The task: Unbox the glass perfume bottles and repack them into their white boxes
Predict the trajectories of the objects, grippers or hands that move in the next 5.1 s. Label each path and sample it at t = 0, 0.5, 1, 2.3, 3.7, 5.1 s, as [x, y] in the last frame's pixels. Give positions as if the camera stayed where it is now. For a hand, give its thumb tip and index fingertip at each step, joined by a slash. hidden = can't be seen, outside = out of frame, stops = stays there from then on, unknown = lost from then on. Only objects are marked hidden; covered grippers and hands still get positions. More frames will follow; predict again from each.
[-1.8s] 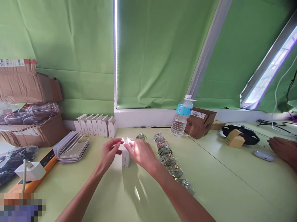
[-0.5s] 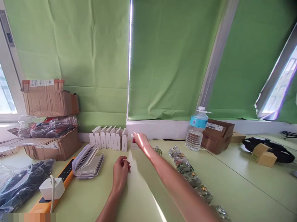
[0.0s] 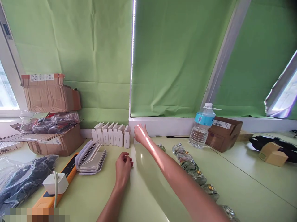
white perfume box with green picture: [127, 137] [127, 142] [140, 161] [144, 164] [159, 170] [146, 166]
white folded cardboard insert: hidden hidden hidden [93, 148] [158, 133] [150, 141]
left hand: [129, 157]/[130, 155] [123, 151]/[125, 153] [123, 153]/[128, 155] [99, 154]/[101, 151] [155, 151]/[160, 140] [142, 159]/[140, 157]
right hand: [133, 134]/[134, 130] [128, 140]/[130, 142] [149, 160]/[153, 161] [154, 154]/[153, 153] [162, 133]/[154, 139] [154, 143]/[152, 142]

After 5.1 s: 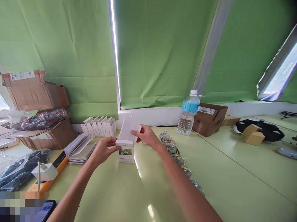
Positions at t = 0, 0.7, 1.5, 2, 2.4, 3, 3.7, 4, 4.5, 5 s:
white perfume box with green picture: [126, 152] [128, 155] [125, 158] [125, 163] [125, 160] [125, 156] [128, 156] [130, 153] [130, 152] [123, 144]
white folded cardboard insert: [129, 130] [126, 134] [129, 133] [123, 136] [126, 135] [128, 134] [128, 136] [128, 137] [128, 142] hidden
left hand: [121, 147]/[121, 145] [123, 146]/[122, 138] [124, 154]/[127, 144] [129, 160]/[132, 149] [126, 154]/[127, 143] [124, 148]/[122, 133] [125, 149]/[124, 137] [124, 148]/[123, 137] [127, 152]/[124, 136] [123, 150]/[121, 145]
right hand: [132, 131]/[132, 131] [128, 134]/[130, 135] [132, 131]/[133, 133] [127, 135]/[126, 133] [130, 136]/[130, 134] [130, 134]/[131, 131] [127, 137]/[130, 131] [131, 133]/[128, 129] [129, 142]/[130, 145] [137, 135]/[148, 125]

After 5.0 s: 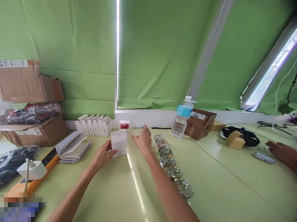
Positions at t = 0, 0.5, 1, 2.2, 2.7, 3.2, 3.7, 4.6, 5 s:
round glass perfume bottle: hidden [141, 139] [137, 147] [128, 166] [128, 167] stops
left hand: [119, 150]/[117, 144] [119, 151]/[117, 147] [111, 146]/[108, 139] [129, 171]/[125, 172] [129, 170]/[121, 173] [129, 171]/[121, 174] [129, 170]/[121, 174] [128, 166]/[124, 173] [128, 167]/[120, 174]
right hand: [134, 136]/[144, 126] [137, 140]/[143, 134] [132, 151]/[141, 142] [137, 175]/[136, 175] [135, 158]/[132, 153] [130, 159]/[125, 158] [130, 161]/[127, 155] [135, 159]/[135, 150] [133, 163]/[126, 156]

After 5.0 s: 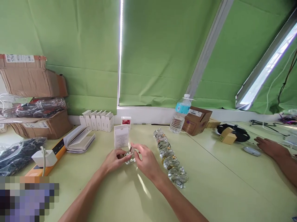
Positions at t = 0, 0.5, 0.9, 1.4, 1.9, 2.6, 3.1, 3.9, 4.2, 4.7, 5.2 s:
white perfume box with green picture: [122, 137] [122, 137] [122, 137] [122, 137] [123, 140] [128, 141] stops
round glass perfume bottle: [130, 157] [131, 155] [129, 154] [129, 157] [129, 133] [130, 133] [128, 136] [125, 140] hidden hidden hidden
left hand: [131, 155]/[124, 163] [132, 160]/[124, 163] [131, 164]/[126, 163] [115, 137]/[111, 135] [120, 135]/[123, 131] [128, 140]/[129, 141] [128, 142]/[124, 138] [128, 142]/[126, 140] [127, 141]/[125, 137] [126, 139]/[120, 133] [125, 136]/[124, 137]
right hand: [136, 152]/[130, 146] [133, 154]/[130, 144] [130, 159]/[131, 153] [132, 161]/[129, 153] [136, 137]/[133, 133] [136, 135]/[133, 129] [135, 140]/[129, 135] [131, 142]/[129, 144] [134, 137]/[131, 137] [134, 139]/[130, 131] [134, 135]/[130, 133]

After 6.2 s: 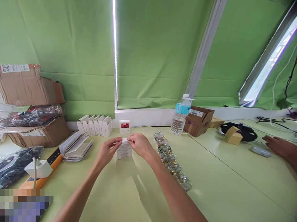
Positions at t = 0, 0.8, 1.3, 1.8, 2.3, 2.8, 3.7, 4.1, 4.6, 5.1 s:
white perfume box with green picture: [124, 150] [127, 154] [128, 145] [134, 128] [133, 127] [135, 125] stops
white perfume box with printed text: [108, 126] [108, 126] [108, 126] [108, 126] [108, 126] [107, 126] [122, 144] [126, 146] stops
white folded cardboard insert: hidden hidden hidden hidden hidden hidden hidden hidden [74, 139] [87, 142]
left hand: [122, 142]/[123, 141] [120, 143]/[121, 140] [115, 148]/[115, 148] [114, 146]/[114, 148] [113, 146]/[114, 148] [113, 144]/[114, 148] [118, 149]/[117, 148] [117, 146]/[119, 144] [96, 144]/[92, 144] [83, 133]/[81, 130]
right hand: [129, 140]/[129, 145] [125, 149]/[126, 146] [128, 138]/[129, 136] [134, 127]/[135, 124] [131, 125]/[133, 123] [111, 126]/[108, 123] [97, 170]/[99, 171] [97, 211]/[107, 209] [92, 219]/[100, 212] [94, 217]/[102, 214]

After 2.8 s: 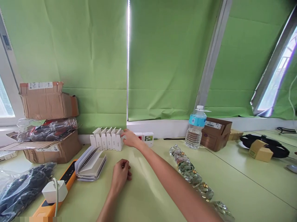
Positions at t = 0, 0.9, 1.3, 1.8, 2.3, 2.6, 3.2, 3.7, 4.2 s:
white perfume box with printed text: [119, 140] [139, 160] [144, 163] [145, 164] [145, 164] [145, 164] hidden hidden [146, 169]
white folded cardboard insert: hidden hidden hidden [92, 156] [105, 160] [119, 164] [148, 173] [155, 156] [162, 148]
left hand: [131, 161]/[130, 165] [137, 167]/[135, 166] [137, 165]/[136, 161] [113, 161]/[108, 161] [103, 150]/[100, 146] [110, 149]/[112, 145] [153, 177]/[151, 163] [137, 151]/[132, 145] [145, 167]/[145, 157]
right hand: [125, 140]/[122, 137] [122, 197]/[123, 197] outside outside outside [129, 216]/[127, 203] [151, 167]/[146, 171] [162, 152]/[157, 156] [167, 144]/[164, 145]

